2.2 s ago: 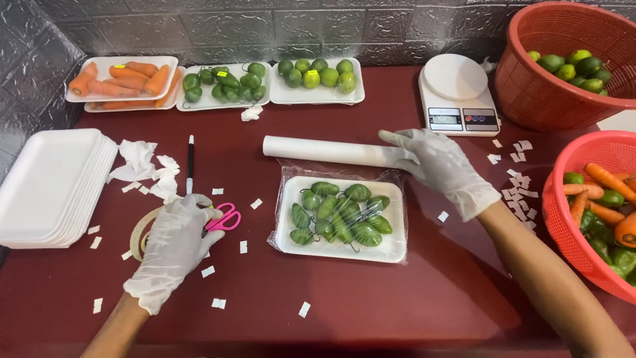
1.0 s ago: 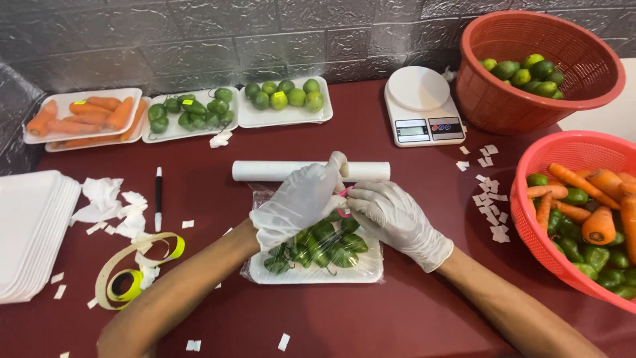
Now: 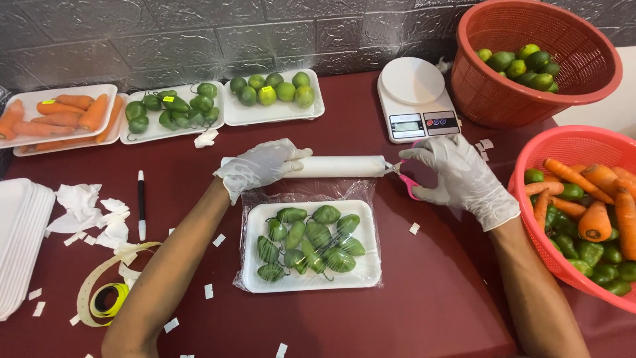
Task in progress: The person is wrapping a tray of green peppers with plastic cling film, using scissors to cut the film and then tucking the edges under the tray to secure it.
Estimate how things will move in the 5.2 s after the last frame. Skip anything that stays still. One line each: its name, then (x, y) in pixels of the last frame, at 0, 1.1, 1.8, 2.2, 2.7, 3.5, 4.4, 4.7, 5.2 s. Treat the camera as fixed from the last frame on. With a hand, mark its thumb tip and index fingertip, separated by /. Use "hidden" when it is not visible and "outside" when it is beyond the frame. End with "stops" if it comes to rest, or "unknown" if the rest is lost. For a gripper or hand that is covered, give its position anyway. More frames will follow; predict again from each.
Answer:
pink-handled scissors: (400, 174) (387, 180) (385, 183) (391, 178) (363, 176) (340, 175) (330, 173) (312, 176) (295, 177)
right hand: (413, 187)/(404, 155) (404, 191)/(395, 176) (397, 191)/(387, 171) (405, 186)/(395, 166) (381, 181)/(370, 173) (351, 163)/(354, 169) (348, 174)/(345, 167) (326, 166)/(328, 170) (310, 162)/(309, 166)

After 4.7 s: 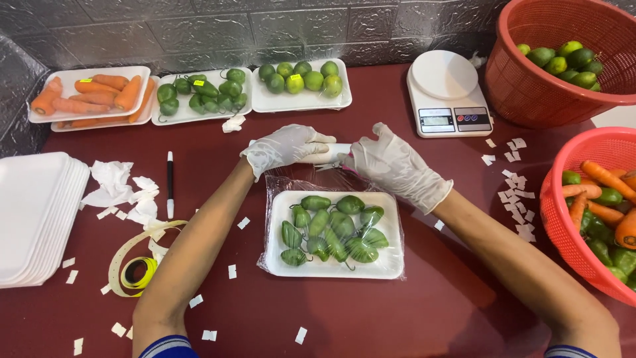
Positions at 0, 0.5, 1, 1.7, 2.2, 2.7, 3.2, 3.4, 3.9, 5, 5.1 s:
pink-handled scissors: (340, 164) (321, 165) (308, 166) (286, 164) (373, 169) (430, 172) hidden hidden hidden hidden hidden
roll of cling film: (328, 153) (330, 153) (329, 153) (330, 154) (330, 153) (326, 145) (327, 137) stops
left hand: (331, 149)/(332, 143) (333, 154)/(335, 146) (325, 151)/(328, 148) (318, 132)/(329, 133) (319, 109)/(326, 122) (319, 150)/(327, 123) (362, 159)/(371, 150) (369, 167)/(377, 160) (359, 166)/(372, 166) (350, 172)/(357, 172) (352, 172)/(359, 171)
right hand: (355, 155)/(357, 159) (339, 149)/(338, 153) (321, 152)/(326, 158) (300, 143)/(297, 145) (296, 140)/(287, 141) (436, 190)/(443, 173) (399, 173)/(402, 169) (384, 183)/(385, 158) (388, 176)/(386, 158) stops

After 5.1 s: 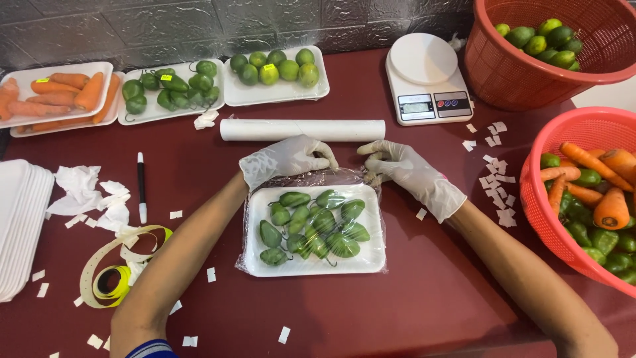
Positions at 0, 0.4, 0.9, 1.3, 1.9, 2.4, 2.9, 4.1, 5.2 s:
left hand: (330, 166)/(337, 165) (332, 169)/(337, 167) (335, 174)/(335, 170) (325, 189)/(326, 177) (317, 182)/(321, 172) (286, 159)/(299, 165) (289, 174)/(294, 168) (280, 176)/(282, 170) (266, 184)/(270, 176)
right hand: (366, 169)/(361, 155) (345, 186)/(345, 170) (347, 176)/(347, 169) (340, 184)/(342, 175) (331, 185)/(330, 176) (329, 184)/(324, 176) (311, 178)/(311, 171) (291, 183)/(292, 178) (299, 174)/(300, 167)

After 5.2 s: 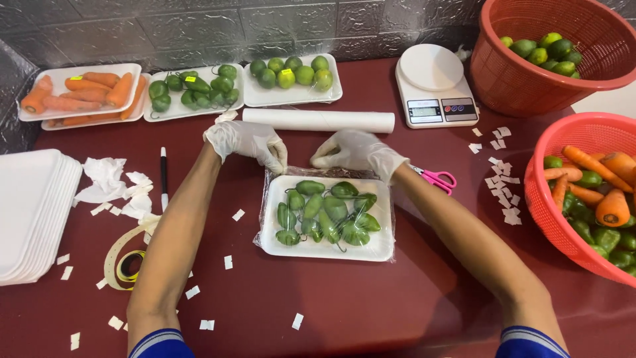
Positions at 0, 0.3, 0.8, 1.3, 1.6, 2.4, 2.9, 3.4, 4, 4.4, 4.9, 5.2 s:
film-covered tray of green peppers: (327, 216) (326, 215) (323, 221) (310, 228) (307, 228) (332, 239) (324, 237) (323, 236) (320, 235) stops
left hand: (281, 177)/(284, 170) (321, 166)/(320, 163) (331, 183)/(336, 177) (346, 171)/(347, 162) (336, 169)/(337, 161) (342, 166)/(339, 160) (317, 170)/(315, 166) (337, 171)/(336, 170) (336, 169)/(335, 168) (335, 170)/(332, 171) (333, 167)/(332, 165) (340, 167)/(339, 164)
right hand: (313, 167)/(313, 161) (375, 171)/(383, 170) (376, 185)/(373, 177) (341, 169)/(342, 162) (347, 179)/(348, 171) (345, 173)/(346, 168) (357, 180)/(354, 171) (355, 176)/(353, 168) (353, 173)/(354, 167) (350, 169)/(351, 162) (345, 167)/(350, 150) (341, 162)/(347, 149)

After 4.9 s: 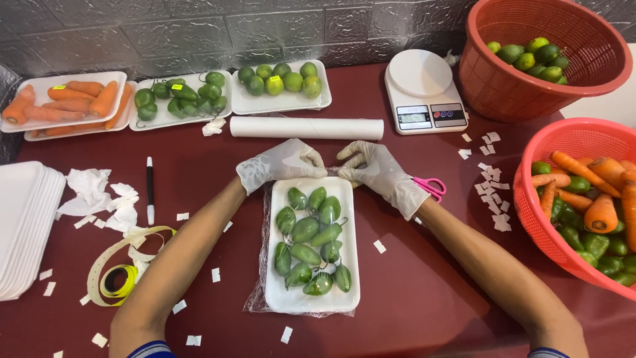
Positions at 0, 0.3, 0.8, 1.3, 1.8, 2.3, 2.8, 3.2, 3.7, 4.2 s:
film-covered tray of green peppers: (312, 243) (311, 242) (312, 239) (312, 241) (299, 223) (289, 225) (294, 221) (294, 220) (294, 222) (292, 216)
left hand: (324, 176)/(323, 174) (330, 176)/(330, 172) (330, 169)/(329, 167) (330, 170)/(330, 168) (292, 159)/(287, 162) (237, 193)/(228, 193) (339, 174)/(341, 177) (335, 174)/(338, 175) (341, 180)/(340, 180) (335, 164)/(333, 163)
right hand: (335, 176)/(341, 158) (331, 172)/(338, 157) (333, 161)/(341, 149) (333, 170)/(338, 156) (342, 182)/(351, 192) (347, 209)/(351, 196) (343, 178)/(344, 172) (344, 176)/(343, 172) (341, 175)/(350, 157) (335, 177)/(340, 174)

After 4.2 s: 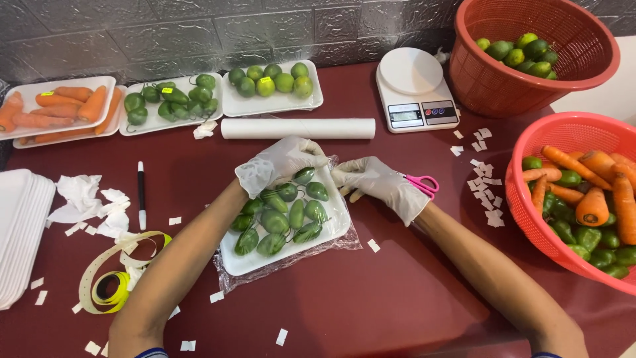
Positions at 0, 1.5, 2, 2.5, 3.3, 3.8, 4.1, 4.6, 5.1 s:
film-covered tray of green peppers: (284, 217) (287, 222) (284, 220) (295, 229) (296, 231) (301, 232) (299, 231) (300, 233) (313, 244)
left hand: (327, 163)/(325, 163) (330, 161)/(327, 158) (321, 156)/(316, 154) (318, 162)/(313, 160) (313, 171)/(313, 166) (318, 167)/(315, 167) (315, 166)/(312, 165) (320, 168)/(317, 167) (338, 175)/(335, 165)
right hand: (326, 177)/(332, 174) (333, 189)/(335, 185) (335, 194)/(337, 188) (343, 187)/(346, 183) (348, 190)/(351, 186) (353, 198)/(353, 185) (360, 206)/(354, 190) (355, 195)/(350, 185) (341, 180)/(337, 175)

